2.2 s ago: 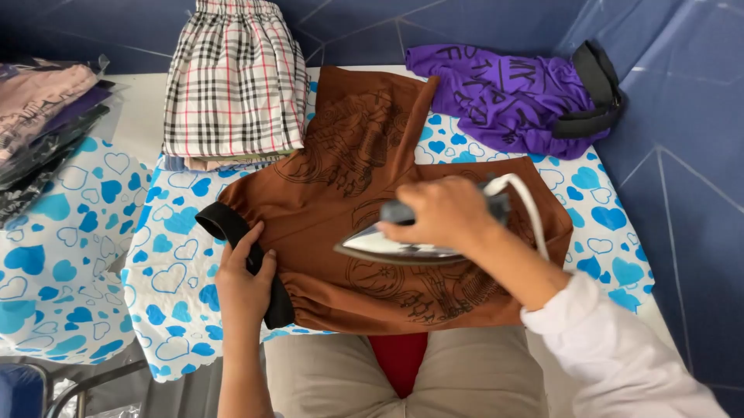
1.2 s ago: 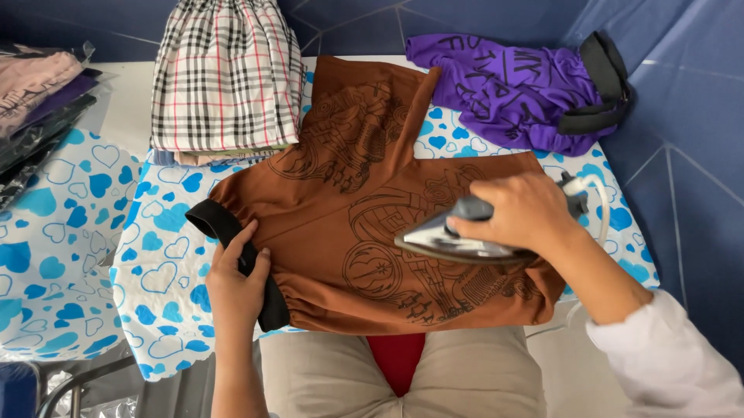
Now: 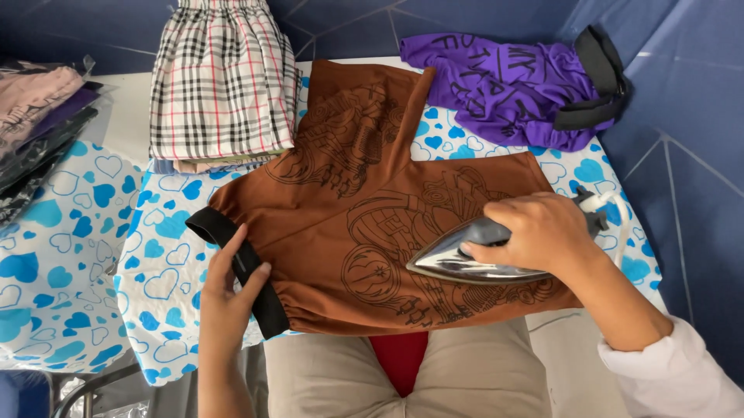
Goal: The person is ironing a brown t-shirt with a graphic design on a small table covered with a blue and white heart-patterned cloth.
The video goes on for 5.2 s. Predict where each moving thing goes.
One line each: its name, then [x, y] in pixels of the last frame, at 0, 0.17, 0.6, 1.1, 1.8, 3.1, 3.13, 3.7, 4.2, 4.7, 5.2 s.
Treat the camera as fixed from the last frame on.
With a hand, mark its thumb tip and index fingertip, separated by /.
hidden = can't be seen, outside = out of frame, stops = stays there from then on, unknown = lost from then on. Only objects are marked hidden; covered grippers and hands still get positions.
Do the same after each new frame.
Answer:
gray and chrome clothes iron: [502, 246] [512, 232] [436, 279] [521, 253] [642, 107] [648, 133] stops
brown printed garment with black waistband: [374, 211] [373, 213] [375, 221] [375, 215] [380, 212] [377, 242] [376, 245] [405, 268] [414, 272] [418, 270] [406, 246]
left hand: [264, 267]/[244, 228] [274, 305]/[237, 261] [262, 328]/[266, 280] [275, 277]/[263, 231] [258, 242]/[260, 221] [255, 257]/[189, 214] [256, 264]/[188, 220] [246, 253]/[185, 241] [261, 248]/[250, 241] [269, 251]/[266, 249] [223, 206]/[225, 209]
right hand: [467, 243]/[510, 233] [471, 221]/[516, 217] [391, 285]/[429, 264] [474, 227]/[515, 233] [696, 112]/[687, 118] [574, 279]/[568, 283] [585, 303]/[577, 307] [526, 224]/[537, 192] [529, 202]/[531, 190] [480, 142]/[503, 151] [524, 77]/[536, 76]

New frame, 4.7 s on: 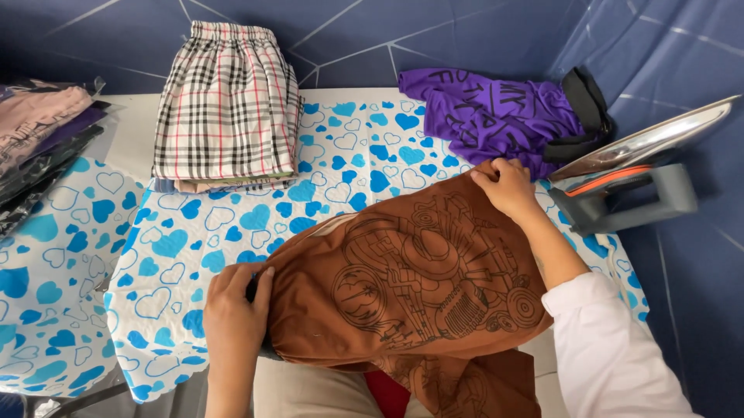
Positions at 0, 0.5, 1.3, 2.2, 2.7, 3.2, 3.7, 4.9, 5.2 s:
gray and chrome clothes iron: [634, 172] [634, 172] [634, 172] [634, 172] [634, 172] [634, 172] [643, 174] [507, 222] [493, 195]
brown printed garment with black waistband: [413, 296] [404, 273] [403, 277] [405, 268] [415, 271] [424, 269] [430, 272] [421, 271] [421, 271]
left hand: [267, 273]/[264, 271] [224, 227]/[226, 231] [423, 209]/[418, 189] [475, 139]/[460, 140] [491, 133]/[471, 130] [413, 164]/[405, 162] [391, 189]/[377, 186] [390, 180]/[380, 178] [388, 179]/[378, 179]
right hand: [475, 173]/[497, 182] [516, 115]/[527, 114] [524, 248]/[545, 243] [561, 252]/[565, 240] [562, 243]/[569, 249] [588, 240]/[645, 230] [689, 186]/[662, 210] [485, 187]/[528, 192] [471, 157]/[509, 163]

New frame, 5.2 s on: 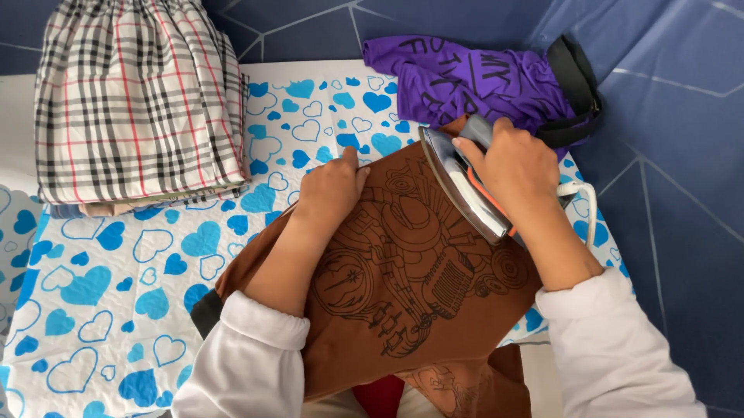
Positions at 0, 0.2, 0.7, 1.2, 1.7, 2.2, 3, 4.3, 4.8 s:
gray and chrome clothes iron: [482, 186] [503, 212] [516, 209] [514, 218] [475, 211] [435, 202] [392, 206] [516, 205] [514, 207]
left hand: [362, 173]/[350, 172] [362, 173]/[351, 173] [373, 173]/[352, 171] [349, 192]/[333, 197] [338, 194]/[325, 184] [292, 206]/[290, 205] [285, 211]/[273, 213] [278, 208]/[271, 217] [279, 209]/[274, 214]
right hand: [457, 144]/[498, 149] [474, 169]/[517, 173] [493, 169]/[541, 174] [501, 189]/[547, 183] [446, 197]/[480, 177] [418, 200]/[444, 174] [357, 208]/[391, 177] [492, 179]/[531, 174] [488, 187]/[529, 176]

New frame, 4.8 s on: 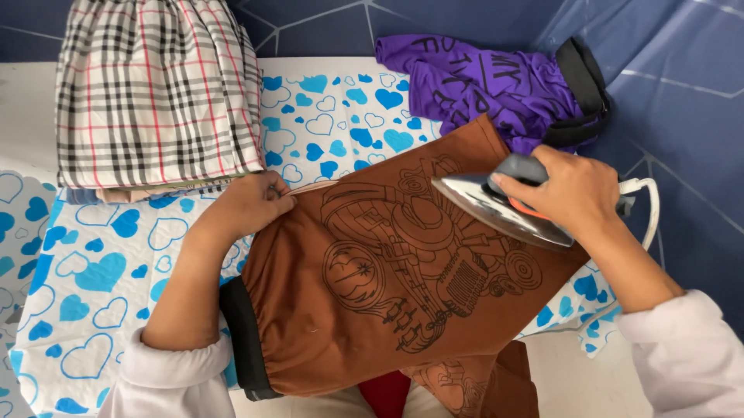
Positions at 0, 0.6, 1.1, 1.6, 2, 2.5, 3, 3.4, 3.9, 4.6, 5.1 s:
gray and chrome clothes iron: [523, 203] [470, 186] [416, 197] [394, 196] [457, 186] [451, 191] [458, 195] [456, 199] [387, 220] [426, 199] [484, 226]
left hand: [292, 200]/[286, 206] [294, 203]/[283, 207] [299, 203]/[285, 206] [295, 203]/[283, 203] [297, 201]/[285, 203] [296, 205]/[284, 206] [241, 281]/[206, 256] [236, 263]/[199, 241] [219, 251]/[197, 249] [223, 255]/[211, 257] [224, 254]/[213, 257]
right hand: [498, 183]/[538, 173] [438, 167]/[482, 161] [386, 182]/[420, 169] [359, 187]/[396, 170] [422, 161]/[459, 150] [416, 173]/[461, 165] [418, 175]/[454, 163] [411, 177]/[455, 170] [341, 215]/[382, 198] [377, 189]/[418, 172] [444, 212]/[487, 204]

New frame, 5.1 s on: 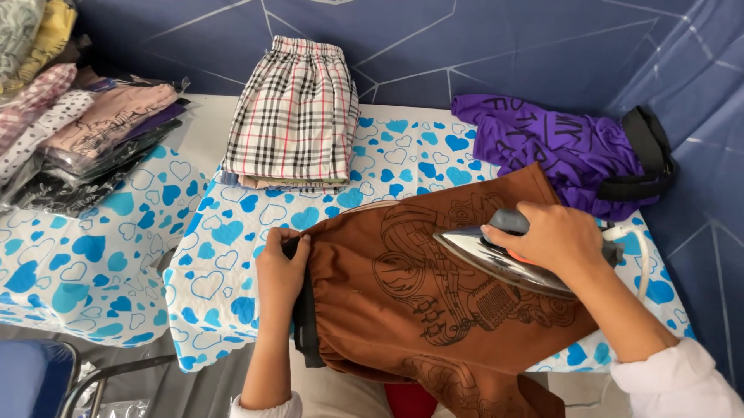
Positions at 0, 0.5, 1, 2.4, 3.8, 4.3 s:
gray and chrome clothes iron: [521, 253] [498, 233] [548, 263] [580, 267] [426, 283] [448, 290]
brown printed garment with black waistband: [448, 288] [451, 293] [450, 292] [450, 294] [446, 300] [453, 303]
left hand: [306, 237]/[297, 238] [311, 283]/[269, 250] [298, 274]/[315, 264] [301, 277]/[315, 267] [300, 262]/[315, 246] [304, 265]/[316, 251]
right hand: [484, 235]/[527, 235] [464, 204]/[500, 205] [518, 249]/[559, 248] [545, 238]/[582, 241] [382, 272]/[414, 263] [409, 277]/[445, 267]

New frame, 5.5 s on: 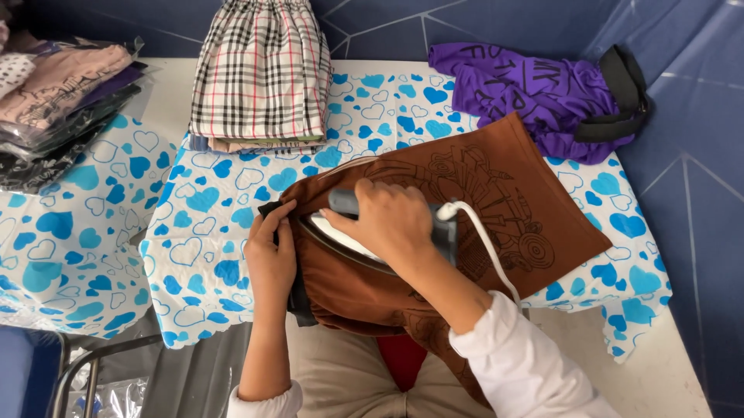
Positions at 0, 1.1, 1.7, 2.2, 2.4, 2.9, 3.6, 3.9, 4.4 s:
gray and chrome clothes iron: [378, 236] [408, 245] [554, 238] [536, 259] [507, 265] [394, 264] [537, 228] [508, 240] [383, 238]
brown printed garment with black waistband: [432, 244] [437, 251] [435, 255] [433, 256] [426, 264] [423, 252] [434, 258] [432, 250] [429, 244]
left hand: [281, 222]/[295, 203] [284, 221]/[294, 207] [299, 266]/[263, 244] [310, 309]/[304, 332] [300, 309]/[306, 304] [298, 289]/[301, 303] [292, 252]/[308, 253] [298, 222]/[288, 217] [284, 221]/[268, 226]
right hand: [326, 214]/[369, 206] [366, 229]/[402, 208] [523, 188]/[573, 200] [500, 239]/[543, 237] [470, 256]/[507, 245] [336, 260]/[378, 240] [501, 200]/[541, 199] [467, 224]/[506, 215] [333, 228]/[371, 211]

